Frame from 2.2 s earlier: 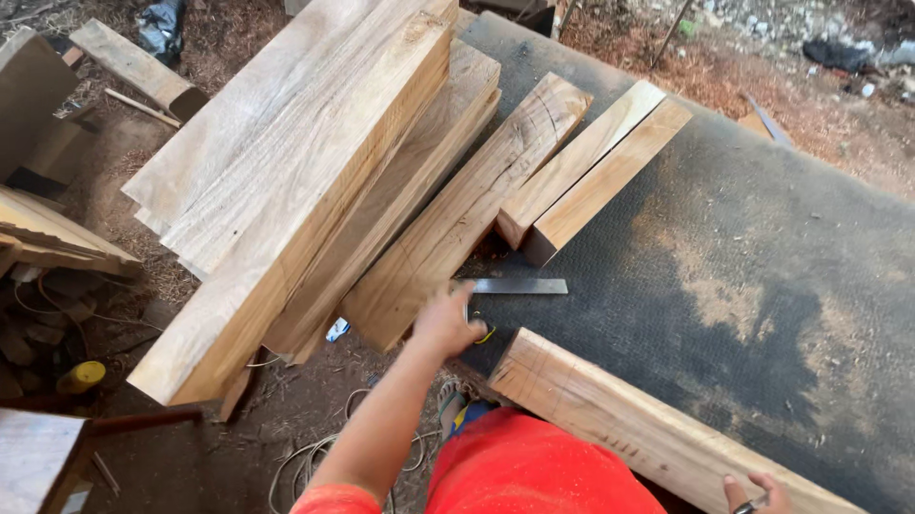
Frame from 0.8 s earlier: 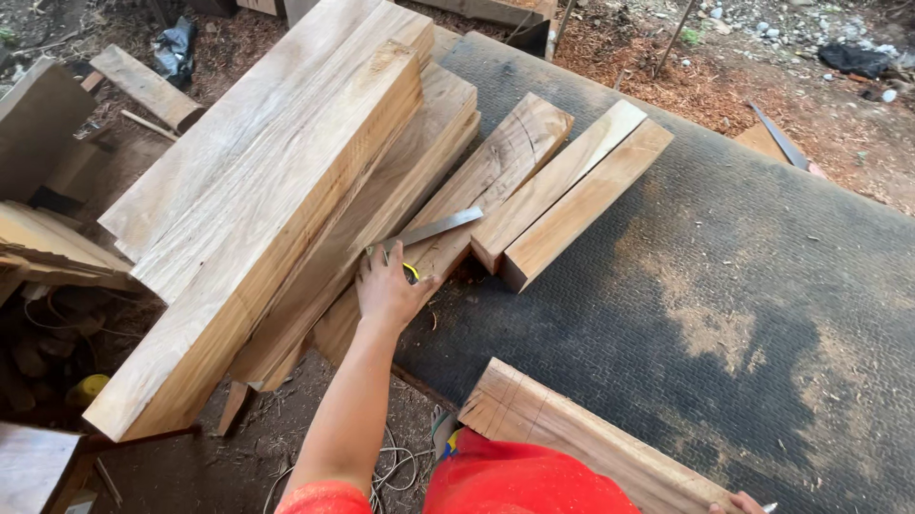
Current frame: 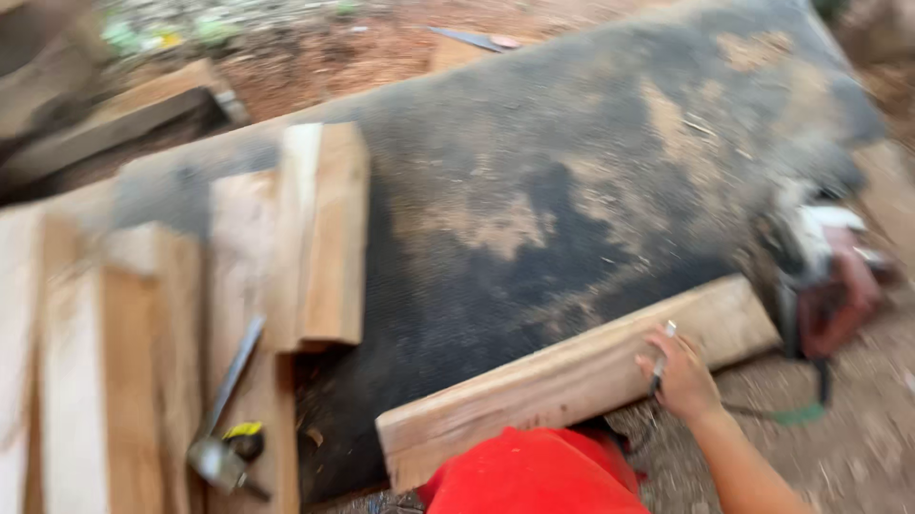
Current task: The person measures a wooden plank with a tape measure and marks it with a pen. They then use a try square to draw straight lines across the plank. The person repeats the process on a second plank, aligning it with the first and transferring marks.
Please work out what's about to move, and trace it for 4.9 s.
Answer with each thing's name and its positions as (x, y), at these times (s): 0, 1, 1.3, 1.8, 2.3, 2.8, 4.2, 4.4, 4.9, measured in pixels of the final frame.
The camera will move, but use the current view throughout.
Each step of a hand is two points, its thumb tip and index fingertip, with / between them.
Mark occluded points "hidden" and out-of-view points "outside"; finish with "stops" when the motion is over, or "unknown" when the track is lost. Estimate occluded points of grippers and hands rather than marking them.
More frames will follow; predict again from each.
pen with black cap: (662, 358) (848, 305) (874, 311) (817, 199) (676, 213) (686, 216) (689, 227) (692, 230) (691, 249)
wooden plank with dark streak and saw marks: (97, 407) (565, 250) (568, 286) (560, 262) (541, 246) (543, 243) (550, 265) (550, 263) (520, 283)
wooden plank with pen lines: (579, 383) (579, 383) (579, 383) (579, 383) (579, 383) (579, 383) (578, 321) (577, 322) (553, 337)
red and silver electric planer: (826, 274) (810, 246) (788, 210) stops
left hand: (186, 431)/(94, 438) (578, 280)/(554, 236) (580, 304)/(560, 263) (562, 272)/(534, 238) (414, 316)/(377, 306) (387, 325)/(363, 324) (381, 377)/(374, 376) (381, 376)/(375, 378) (364, 387)/(366, 397)
right hand: (637, 360)/(647, 338) (816, 303)/(842, 296) (843, 301)/(877, 297) (786, 195)/(797, 180) (662, 216)/(673, 206) (667, 220)/(686, 212) (673, 222)/(683, 216) (674, 227)/(682, 220) (677, 239)/(678, 234)

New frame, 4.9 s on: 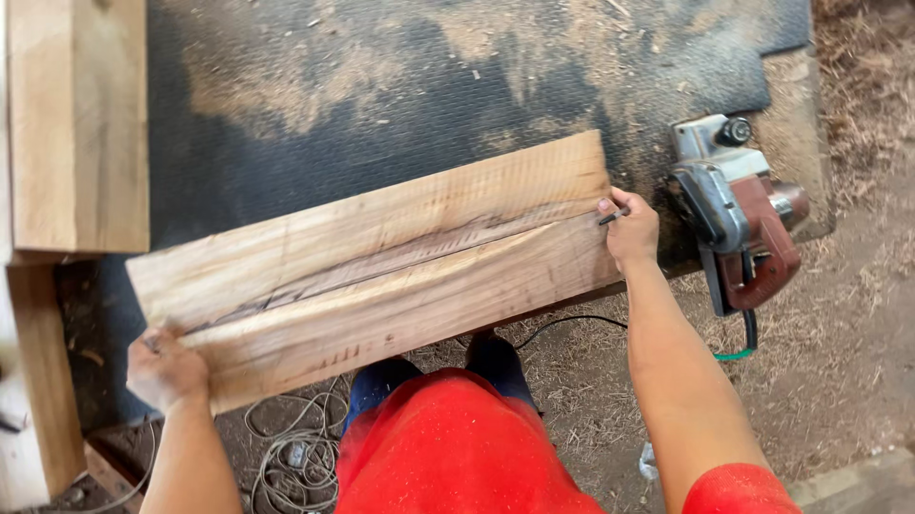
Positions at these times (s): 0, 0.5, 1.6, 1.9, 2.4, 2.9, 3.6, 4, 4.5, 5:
pen with black cap: (613, 216) (645, 224) (636, 227) (638, 225) (637, 227) (633, 227) (646, 221) (666, 211) (656, 210) (652, 209)
wooden plank with dark streak and saw marks: (375, 231) (394, 227) (414, 235) stops
wooden plank with pen lines: (405, 304) (421, 303) (431, 313) stops
left hand: (153, 329)/(163, 335) (217, 316)/(188, 316) (449, 287)/(431, 261) (448, 286)/(429, 262) stops
right hand: (601, 200)/(607, 192) (639, 198)/(617, 199) (596, 228)/(604, 228) (596, 228)/(603, 228) (596, 230)/(604, 233) (593, 229)/(603, 232) (603, 225)/(610, 226) (622, 216)/(629, 217) stops

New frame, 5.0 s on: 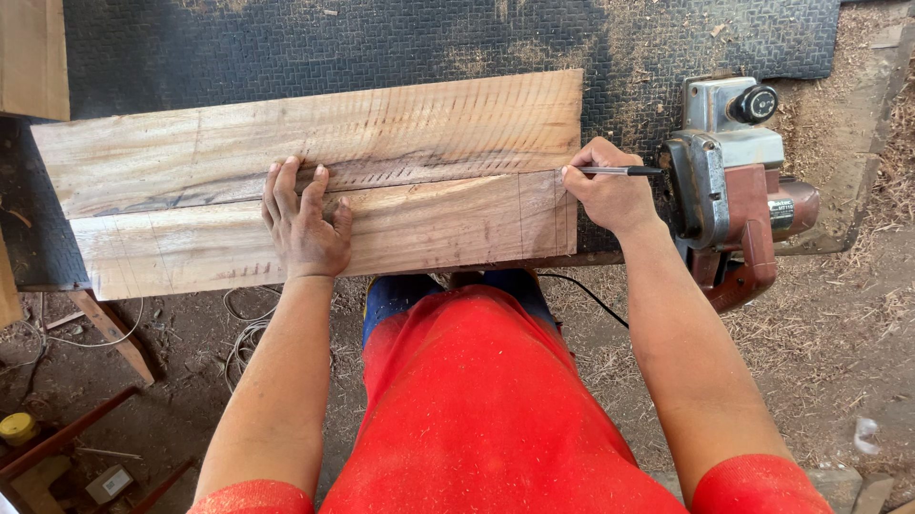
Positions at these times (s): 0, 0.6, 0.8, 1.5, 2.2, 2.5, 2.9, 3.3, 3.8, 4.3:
pen with black cap: (613, 170) (614, 168) (631, 172) (624, 172) (622, 174) (622, 173) (626, 174) (626, 172) (595, 187) (425, 195)
left hand: (346, 203)/(325, 172) (346, 203)/(326, 171) (346, 205)/(325, 171) (344, 203)/(325, 172) (342, 205)/(324, 173) (344, 204)/(325, 172) (345, 204)/(327, 172) (345, 202)/(326, 170) (329, 202)/(311, 169) (269, 226)/(252, 185)
right hand: (568, 169)/(579, 174) (568, 167)/(579, 172) (575, 167)/(586, 170) (577, 169)/(589, 173) (576, 170)/(588, 176) (576, 171)/(588, 175) (578, 170)/(590, 174) (574, 167)/(586, 171) (536, 181)/(552, 177) (376, 185)/(383, 177)

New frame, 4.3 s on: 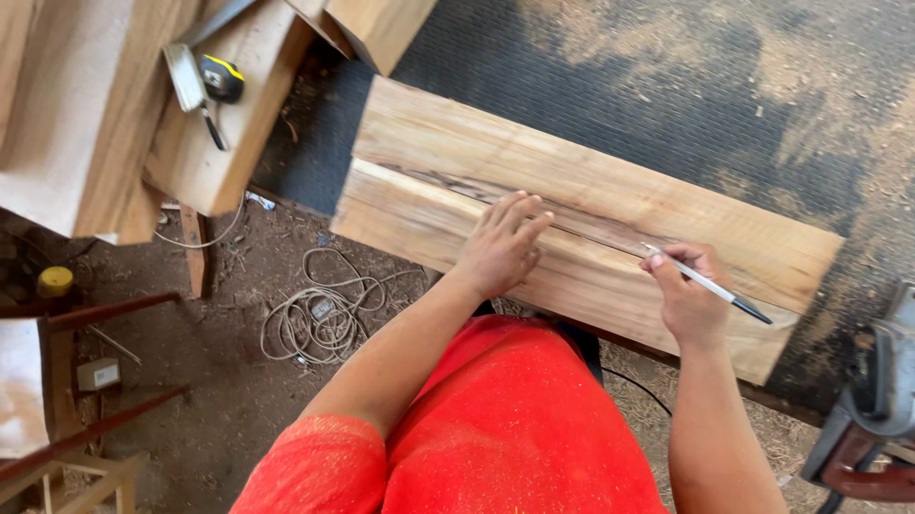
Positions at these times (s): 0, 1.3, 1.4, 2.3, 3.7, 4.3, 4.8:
pen with black cap: (708, 284) (480, 190) (480, 191) (477, 191) (440, 176) stops
left hand: (535, 245)/(547, 209) (385, 146)/(379, 119) stops
right hand: (658, 257)/(666, 253) (441, 178)/(453, 180) (442, 178)/(453, 180) (442, 178)/(451, 181) (406, 167)/(415, 167) stops

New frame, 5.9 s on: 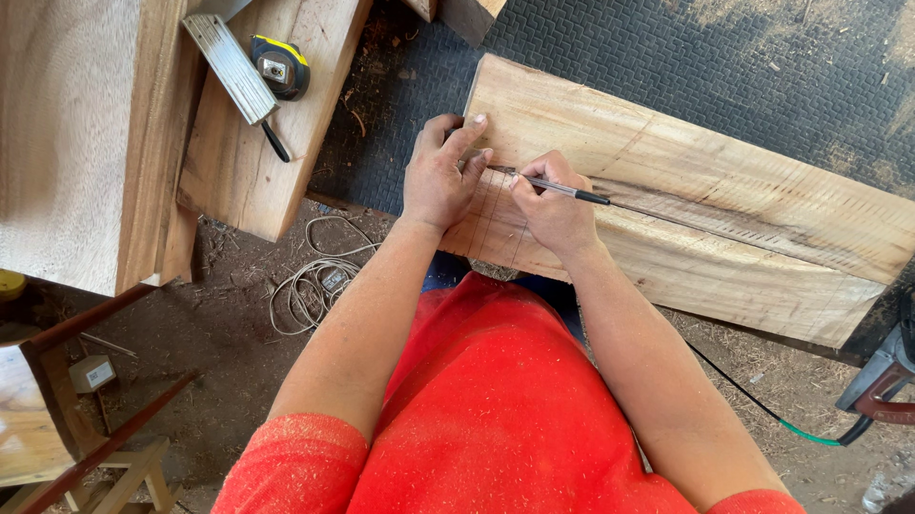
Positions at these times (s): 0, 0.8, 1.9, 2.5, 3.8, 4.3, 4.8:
metal try square: (216, 39) (216, 39) (216, 39) (216, 39) (216, 39) outside (493, 39)
pen with black cap: (562, 190) (550, 189) (549, 191) (740, 274) hidden outside (890, 296)
wooden plank with dark streak and saw marks: (688, 171) (688, 171) (688, 171) (688, 171) outside outside outside
left hand: (487, 156)/(482, 122) (487, 157)/(482, 124) (488, 159)/(484, 126) (485, 147)/(484, 114) (616, 91)/(612, 82) (256, 62)/(204, 57) (511, 174)/(491, 149)
right hand: (516, 178)/(527, 180) (508, 178)/(516, 179) (508, 180)/(516, 181) (721, 235)/(726, 223) outside outside (846, 249)/(832, 237)

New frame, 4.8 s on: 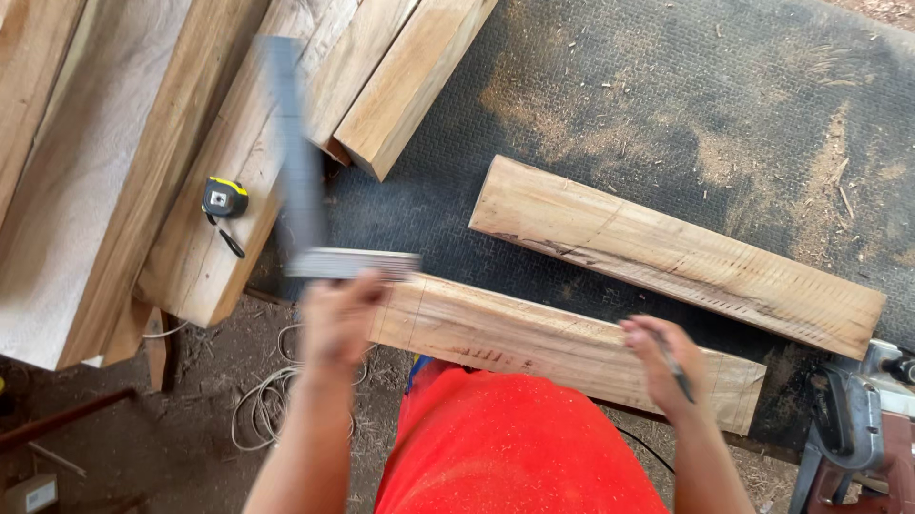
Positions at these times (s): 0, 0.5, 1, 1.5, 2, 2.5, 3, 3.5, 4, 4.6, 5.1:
metal try square: (305, 207) (566, 237) (564, 237) (559, 233) (557, 232) (559, 229) (567, 221) (566, 219) (563, 233) (567, 225) (558, 225)
pen with black cap: (672, 366) (642, 315) (649, 309) (645, 307) (646, 309) (643, 311) (599, 230) (564, 228) (581, 161) (637, 306) (620, 312)
left hand: (375, 275)/(364, 257) (582, 327)/(577, 322) (600, 301)/(617, 267) (594, 299)/(611, 265) (594, 298)/(611, 269) (590, 295)/(611, 269) (590, 296)/(600, 280) (583, 290)/(597, 279) (586, 293)/(610, 271) (589, 292)/(608, 266) (586, 294)/(603, 267)
right hand: (635, 330)/(635, 322) (601, 302)/(599, 308) (615, 289)/(607, 286) (612, 290)/(604, 291) (611, 290)/(605, 293) (620, 301)/(615, 293) (570, 244)/(570, 243) (547, 246)/(554, 244) (566, 179)/(577, 179) (612, 306)/(628, 276) (604, 308)/(611, 284)

